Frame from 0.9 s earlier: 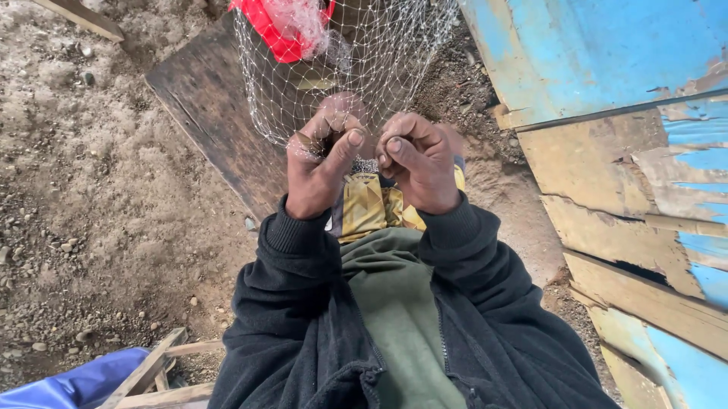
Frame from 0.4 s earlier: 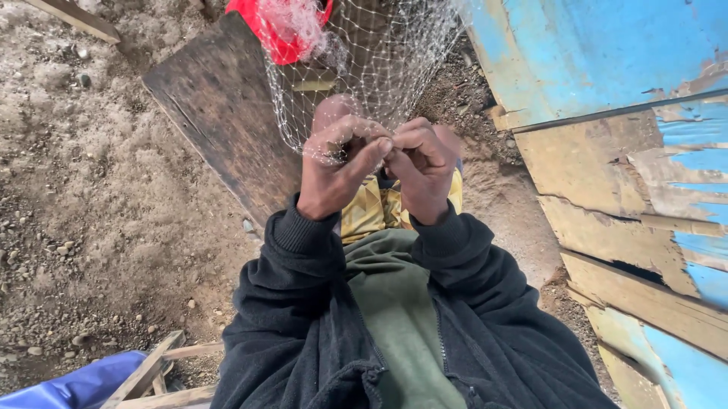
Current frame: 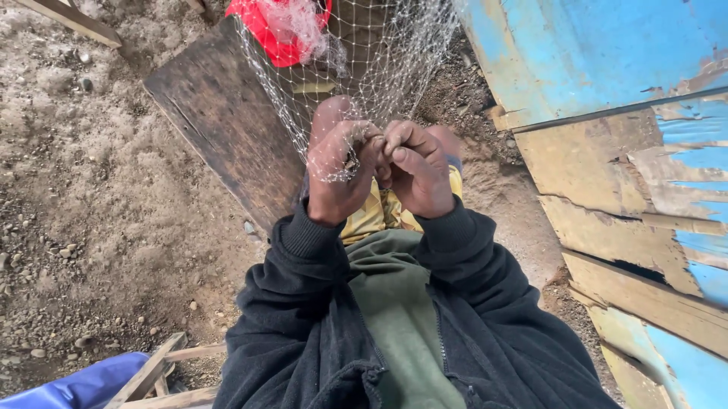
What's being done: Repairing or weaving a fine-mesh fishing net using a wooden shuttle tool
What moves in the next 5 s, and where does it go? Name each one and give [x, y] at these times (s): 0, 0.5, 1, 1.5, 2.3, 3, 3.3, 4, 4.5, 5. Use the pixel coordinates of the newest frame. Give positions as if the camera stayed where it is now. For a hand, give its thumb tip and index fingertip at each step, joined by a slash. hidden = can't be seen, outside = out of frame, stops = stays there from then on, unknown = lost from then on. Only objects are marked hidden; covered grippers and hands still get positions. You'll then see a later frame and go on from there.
fine-mesh white fishing net: [358, 74] [347, 46] [354, 23] [364, 39] [376, 49] [452, 48] [483, 49] [477, 52] [529, 30] [525, 64]
wooden netting shuttle: hidden [313, 161] [311, 137] [314, 131] [328, 138] [295, 141] [312, 141] [323, 108] [510, 28] outside
left hand: [376, 135]/[376, 133] [361, 134]/[365, 138] [358, 135]/[358, 139] [362, 124]/[364, 129] [376, 128]/[381, 126] [261, 108]/[289, 108] [305, 116]/[310, 117] [316, 110]/[329, 71] [517, 24]/[516, 25] outside
right hand: [395, 149]/[390, 152] [381, 120]/[370, 108] [377, 110]/[377, 102] [399, 140]/[400, 140] [413, 136]/[417, 124] [482, 151]/[488, 149] [472, 168]/[478, 159] [491, 182]/[496, 178] [490, 200]/[495, 196] [497, 217]/[503, 219]

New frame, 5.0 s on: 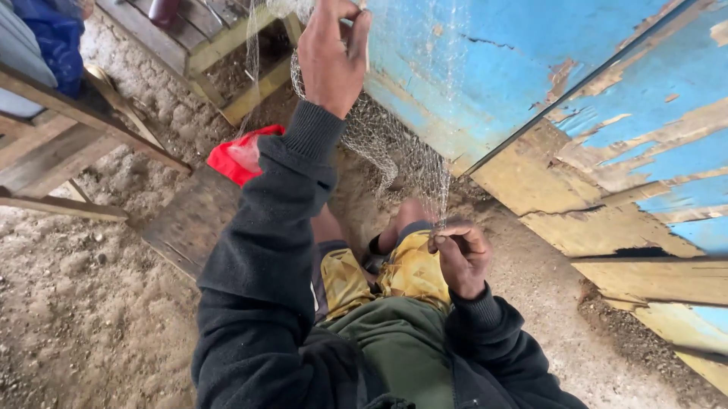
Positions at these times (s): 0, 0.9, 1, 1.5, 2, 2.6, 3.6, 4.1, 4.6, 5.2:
fine-mesh white fishing net: [398, 119] [382, 149] [369, 151] [364, 173] [348, 184] [354, 186] [361, 177] [361, 177] [361, 177] [516, 32]
left hand: [365, 14]/[353, 16] [392, 223]/[389, 200] [389, 213]/[386, 191] [361, 207]/[365, 207] [351, 224]/[356, 225] [354, 226]/[360, 230] [343, 220]/[349, 202] [312, 235]/[314, 231] [325, 236]/[325, 231] [366, 216]/[372, 209]
right hand: [439, 235]/[441, 233] [403, 203]/[407, 199] [401, 205]/[407, 199] [383, 203]/[390, 187] [369, 219]/[371, 207] [374, 224]/[370, 223] [366, 227]/[365, 230] [402, 129]/[398, 129] [335, 17]/outside [535, 89]/[513, 114]

